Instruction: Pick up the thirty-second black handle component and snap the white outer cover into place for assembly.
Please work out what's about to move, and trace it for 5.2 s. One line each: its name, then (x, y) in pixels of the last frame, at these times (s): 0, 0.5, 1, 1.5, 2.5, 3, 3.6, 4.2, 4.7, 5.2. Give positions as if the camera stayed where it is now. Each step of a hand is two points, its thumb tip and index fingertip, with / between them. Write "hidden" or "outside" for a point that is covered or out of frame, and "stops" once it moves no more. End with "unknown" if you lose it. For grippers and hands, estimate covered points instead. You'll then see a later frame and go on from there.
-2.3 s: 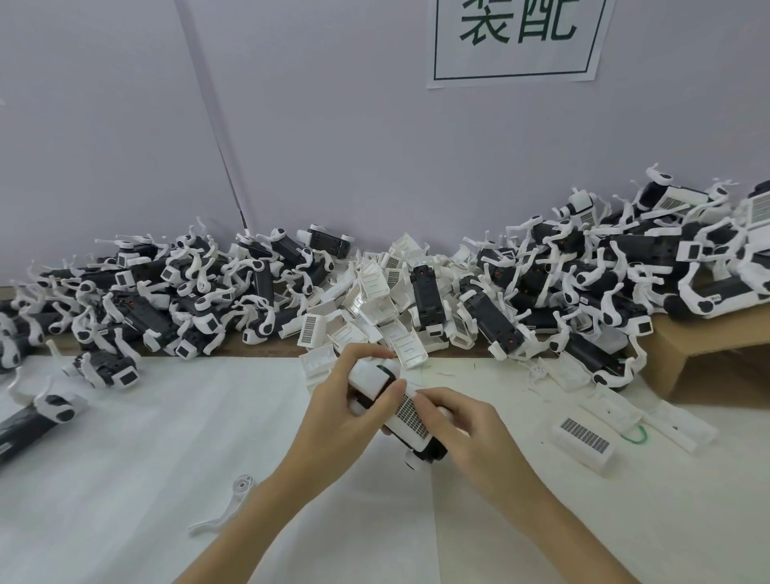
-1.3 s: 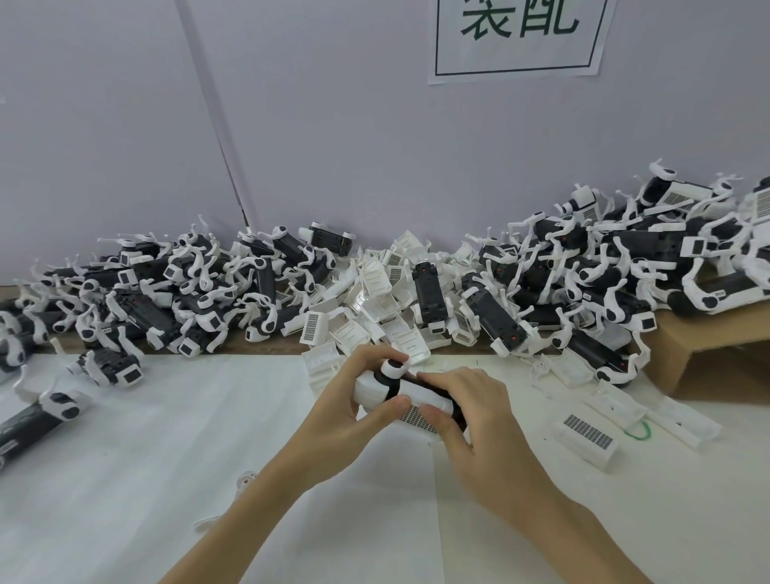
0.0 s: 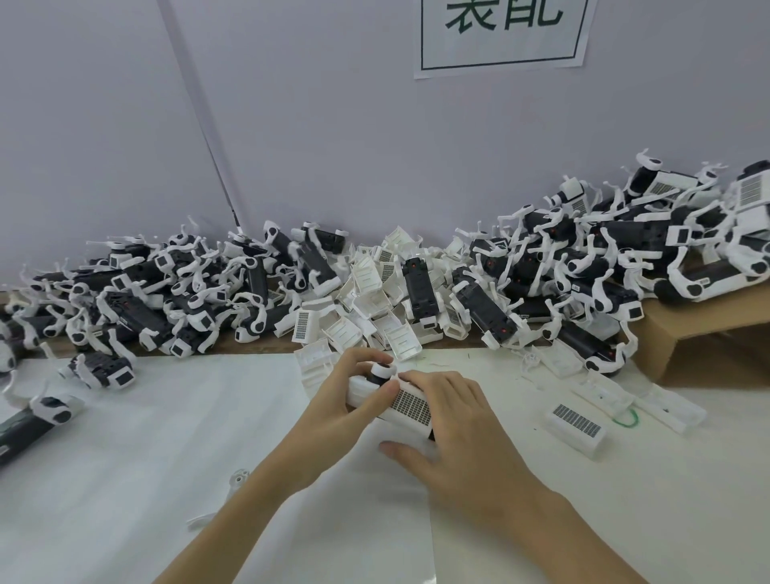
black handle body with white legs: (392, 402) (394, 427) (393, 413) (390, 405) (430, 414) (408, 389) (412, 385) (403, 376) (396, 375) (408, 371)
white cover with grille pattern: (409, 407) (429, 369) (393, 407) (394, 410) (427, 403) (411, 378) (422, 372) (407, 372) (395, 380) (419, 364)
left hand: (393, 382)/(389, 354) (366, 338)/(364, 376) (369, 338)/(349, 389) (390, 366)/(356, 366) (415, 427)/(416, 379) (405, 395)/(398, 362) (386, 349)/(398, 352) (379, 392)/(383, 351) (378, 374)/(378, 330) (390, 363)/(379, 378)
right hand: (383, 433)/(401, 379) (427, 370)/(410, 371) (378, 422)/(381, 402) (399, 396)/(392, 392) (428, 391)/(409, 412) (417, 405)/(412, 371) (422, 401)/(417, 370) (428, 408)/(427, 350) (415, 416)/(425, 344) (433, 378)/(415, 361)

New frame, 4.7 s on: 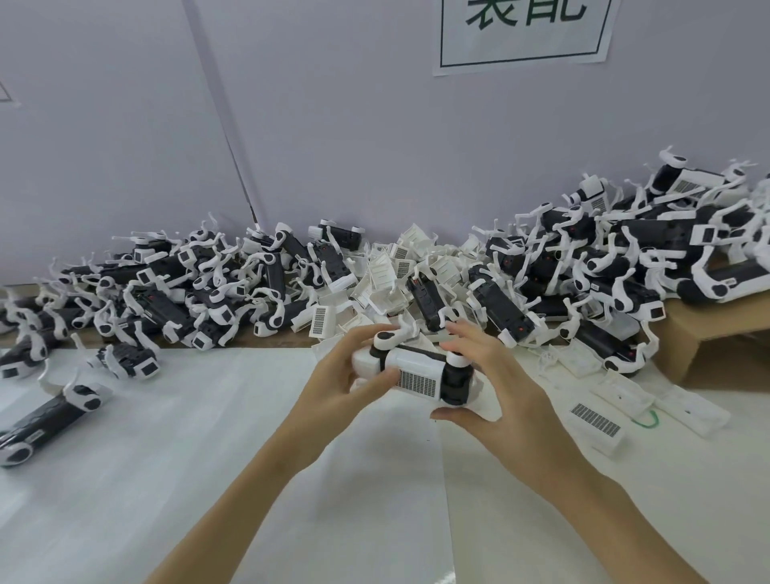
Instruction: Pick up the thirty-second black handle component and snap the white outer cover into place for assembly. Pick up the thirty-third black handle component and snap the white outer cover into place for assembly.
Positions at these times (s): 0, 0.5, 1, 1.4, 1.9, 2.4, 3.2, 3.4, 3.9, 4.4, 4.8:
black handle body with white legs: (416, 370) (428, 366) (430, 376) (601, 195) hidden hidden hidden hidden hidden hidden hidden
white cover with grille pattern: (415, 374) (439, 359) (434, 367) hidden hidden hidden hidden hidden hidden hidden hidden
black handle body with white legs: (283, 317) (283, 317) (283, 317) (283, 317) (283, 317) (289, 310) (343, 318) (418, 367) (431, 380) (441, 387) (434, 384)
left hand: (398, 369)/(397, 326) (411, 357)/(399, 372) (399, 346)/(413, 355) (357, 325)/(388, 348) (285, 325)/(264, 313) (291, 319)/(276, 331) (334, 334)/(313, 319) (403, 368)/(383, 350) (405, 373)/(412, 380) (389, 415)/(407, 358) (405, 371)/(411, 368)
right hand: (434, 411)/(446, 340) (452, 373)/(433, 356) (446, 382)/(436, 351) (612, 218)/(579, 237) (505, 350)/(472, 358) (495, 353)/(466, 363) (504, 407)/(515, 414) (493, 407)/(487, 410) (466, 377)/(454, 370) (483, 355)/(438, 376) (457, 387)/(441, 366)

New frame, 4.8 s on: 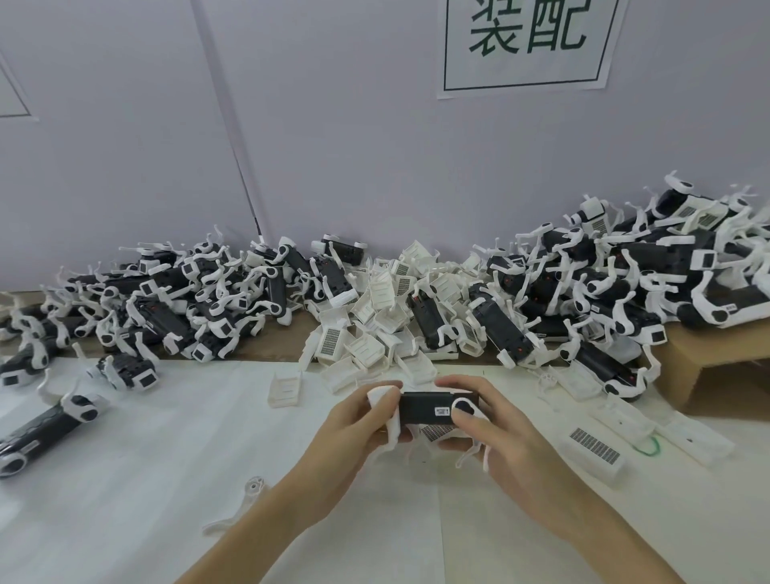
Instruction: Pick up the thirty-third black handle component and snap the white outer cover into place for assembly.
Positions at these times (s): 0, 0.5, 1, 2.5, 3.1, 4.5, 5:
black handle body with white legs: (428, 407) (434, 417) (436, 422) (430, 401) (429, 400) (343, 392) (381, 420)
white cover with grille pattern: (438, 435) (438, 435) (438, 435) (438, 435) (438, 435) (442, 435) (462, 410)
left hand: (400, 392)/(408, 388) (433, 426)/(416, 373) (415, 391)/(439, 386) (398, 383)/(424, 374) (387, 374)/(419, 381) (332, 347)/(324, 373) (365, 362)/(358, 376)
right hand: (452, 410)/(437, 387) (425, 442)/(423, 387) (434, 443)/(421, 393) (469, 390)/(432, 395) (470, 384)/(437, 384) (441, 446)/(425, 404) (472, 385)/(466, 376)

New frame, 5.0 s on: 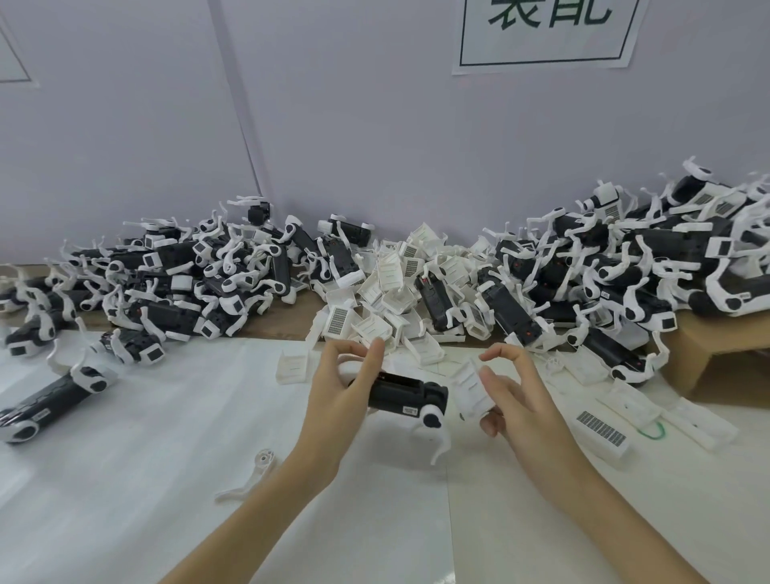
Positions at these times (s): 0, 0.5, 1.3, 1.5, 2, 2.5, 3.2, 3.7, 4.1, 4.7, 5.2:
black handle body with white legs: (399, 394) (409, 407) (422, 417) (420, 415) (438, 391) (437, 397) (431, 398) (453, 402) (444, 402) (458, 391) (455, 400)
white cover with grille pattern: (473, 389) (495, 365) (443, 421) (439, 421) (445, 400) (442, 410) (438, 413) (455, 383) (446, 386) hidden hidden
left hand: (378, 339)/(369, 353) (361, 339)/(387, 363) (434, 389)/(410, 362) (426, 389)/(405, 356) (425, 388)/(411, 347) (435, 398)/(427, 366) (429, 390)/(415, 360) (437, 415)/(436, 364) (423, 405)/(427, 368) (461, 430)/(442, 347) (425, 365)/(432, 362)
right hand: (484, 365)/(477, 356) (490, 359)/(477, 365) (409, 436)/(436, 409) (408, 438)/(433, 413) (427, 418)/(446, 370) (438, 414)/(437, 381) (440, 405)/(430, 378) (489, 361)/(446, 385) (450, 424)/(454, 389) (445, 411)/(447, 373) (439, 417)/(438, 376)

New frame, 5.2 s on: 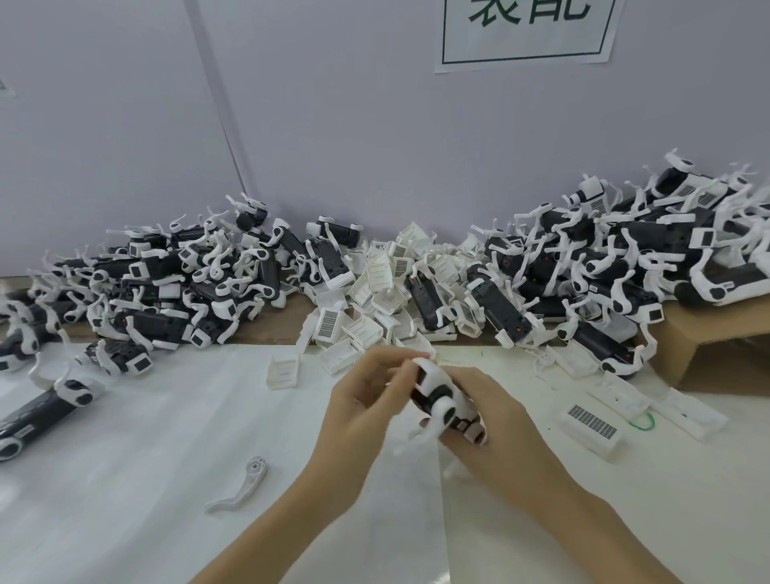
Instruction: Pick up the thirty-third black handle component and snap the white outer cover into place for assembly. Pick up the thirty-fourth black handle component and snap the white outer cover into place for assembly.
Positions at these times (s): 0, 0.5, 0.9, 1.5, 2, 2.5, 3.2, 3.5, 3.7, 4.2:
black handle body with white legs: (445, 400) (429, 390) (445, 380) hidden hidden hidden hidden hidden hidden hidden
white cover with grille pattern: hidden (437, 387) (443, 372) hidden hidden hidden hidden hidden hidden hidden
black handle body with white legs: (331, 261) (331, 261) (331, 261) (331, 261) (332, 257) (330, 269) (430, 386) (436, 389) (435, 389) (446, 394)
left hand: (413, 366)/(421, 363) (423, 426)/(406, 341) (411, 399)/(377, 321) (390, 358)/(386, 351) (344, 271)/(323, 258) (345, 278)/(317, 262) (426, 402)/(391, 347) (426, 398)/(398, 344) (418, 391)/(395, 330) (429, 428)/(419, 355)
right hand: (430, 418)/(428, 376) (448, 421)/(450, 350) (462, 399)/(460, 367) (520, 327)/(496, 326) (503, 350)/(474, 354) (500, 352)/(469, 356) (447, 381)/(437, 371) (462, 372)/(447, 365) (461, 378)/(450, 350) (485, 345)/(464, 393)

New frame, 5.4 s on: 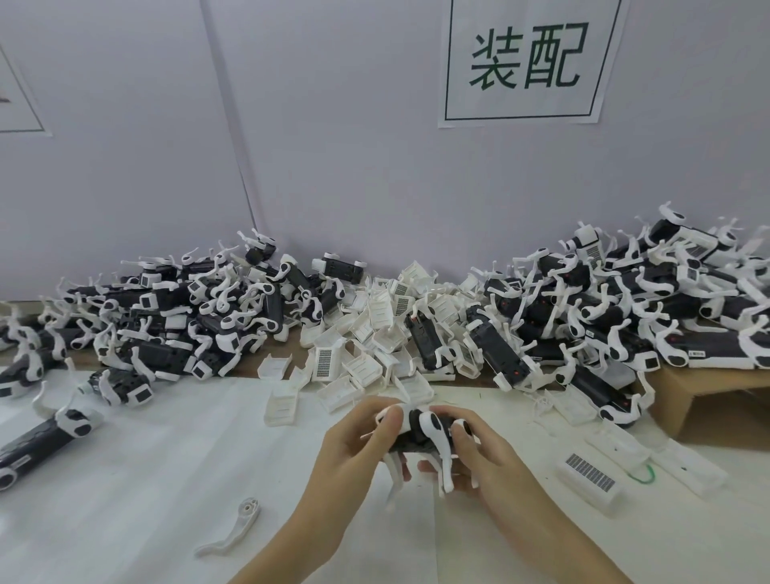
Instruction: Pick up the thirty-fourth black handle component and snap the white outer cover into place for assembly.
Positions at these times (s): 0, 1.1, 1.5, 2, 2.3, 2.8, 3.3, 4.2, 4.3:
black handle body with white legs: (426, 434) (413, 427) (441, 437) (431, 446) (436, 437) (403, 443) (438, 445) (342, 401) (351, 403)
left hand: (395, 407)/(410, 418) (401, 415)/(385, 374) (419, 466)/(410, 395) (412, 426)/(410, 438) (436, 473)/(404, 385) (416, 426)/(388, 402) (410, 417)/(432, 399) (333, 394)/(325, 397) (341, 393)/(332, 400)
right hand: (452, 421)/(431, 412) (441, 435)/(442, 390) (479, 390)/(462, 440) (489, 385)/(436, 427) (463, 402)/(442, 438) (434, 419)/(415, 452) (457, 418)/(443, 473) (402, 392)/(418, 390) (415, 393)/(424, 386)

